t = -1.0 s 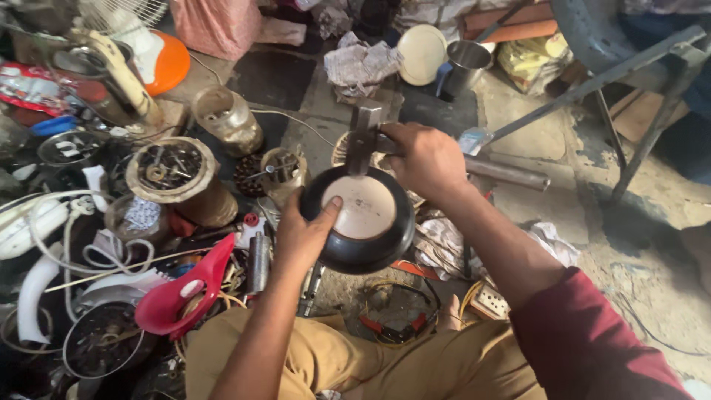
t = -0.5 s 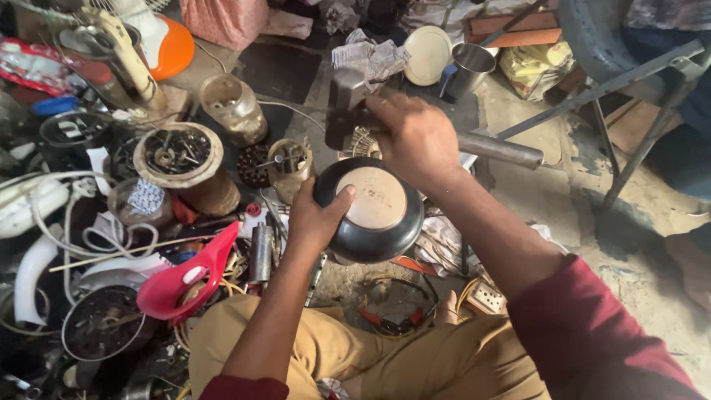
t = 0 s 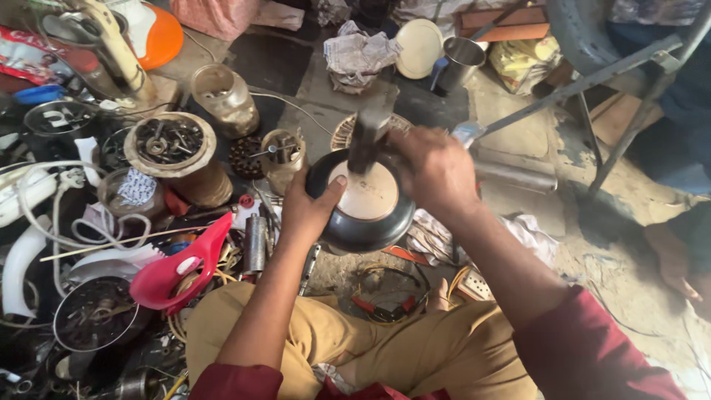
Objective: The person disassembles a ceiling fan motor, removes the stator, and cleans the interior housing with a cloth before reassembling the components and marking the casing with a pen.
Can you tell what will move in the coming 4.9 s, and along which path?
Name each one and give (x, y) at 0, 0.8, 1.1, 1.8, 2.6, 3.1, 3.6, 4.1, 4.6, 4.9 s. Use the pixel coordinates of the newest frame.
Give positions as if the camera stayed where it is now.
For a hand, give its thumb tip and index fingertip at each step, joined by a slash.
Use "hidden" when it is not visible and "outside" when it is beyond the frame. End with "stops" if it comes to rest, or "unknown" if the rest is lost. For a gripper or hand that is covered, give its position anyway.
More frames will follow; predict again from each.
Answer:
black ceiling fan motor housing: (361, 200) (362, 198) (363, 200) (362, 203) (367, 201) (297, 240) (290, 237) (274, 266) (269, 263) (264, 254)
metal-handled hammer: (428, 159) (467, 194) (477, 195) (480, 256) (475, 240) stops
orange hacksaw blade: (405, 254) (405, 254) (405, 254) (405, 254) hidden hidden (463, 266) (483, 257) stops
left hand: (341, 181)/(315, 171) (345, 180)/(327, 168) (348, 183)/(327, 170) (345, 187)/(313, 171) (323, 192)/(339, 188) (249, 245)/(271, 224) (238, 249)/(258, 224) (217, 274)/(234, 253) (213, 273)/(234, 253) (207, 270)/(234, 244)
right hand: (399, 157)/(393, 129) (437, 197)/(439, 186) (445, 195)/(449, 182) (450, 249)/(452, 233) (397, 246)/(398, 244) (387, 249)/(385, 239) (496, 222)/(516, 216) (339, 230)/(350, 221) (302, 229)/(301, 222) (409, 193)/(402, 195)

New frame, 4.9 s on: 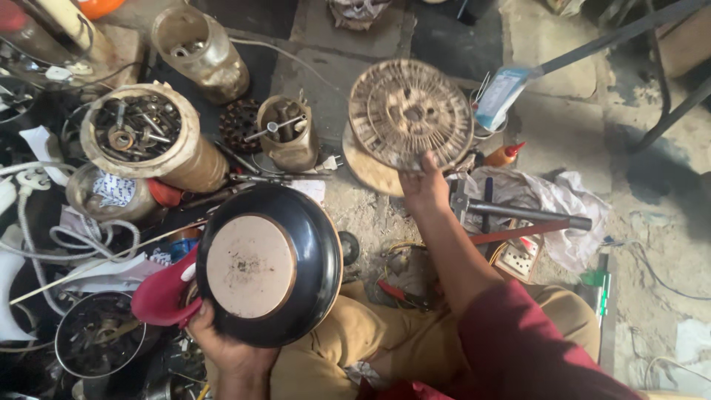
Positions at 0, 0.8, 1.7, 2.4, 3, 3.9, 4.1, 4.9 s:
black ceiling fan motor housing: (269, 266) (282, 282) (298, 283) (471, 336) (395, 192) (417, 221) (415, 218) (404, 229)
beige ribbed plastic spool: (408, 122) (392, 196) (381, 185) stops
small plastic jar of tools: (287, 131) (287, 131) (287, 131) (287, 131) (287, 131) (287, 131) (287, 131) (306, 94)
left hand: (201, 302)/(230, 255) (216, 318)/(236, 279) (233, 309)/(264, 276) (414, 357)/(466, 339) (351, 191)/(336, 175) (353, 211)/(325, 202) (350, 210)/(326, 203) (326, 108)/(289, 88)
right hand: (429, 158)/(420, 160) (433, 223)/(422, 221) (351, 275)/(337, 256) (532, 283)/(481, 275) (444, 163)/(430, 165) (456, 204)/(449, 193) stops

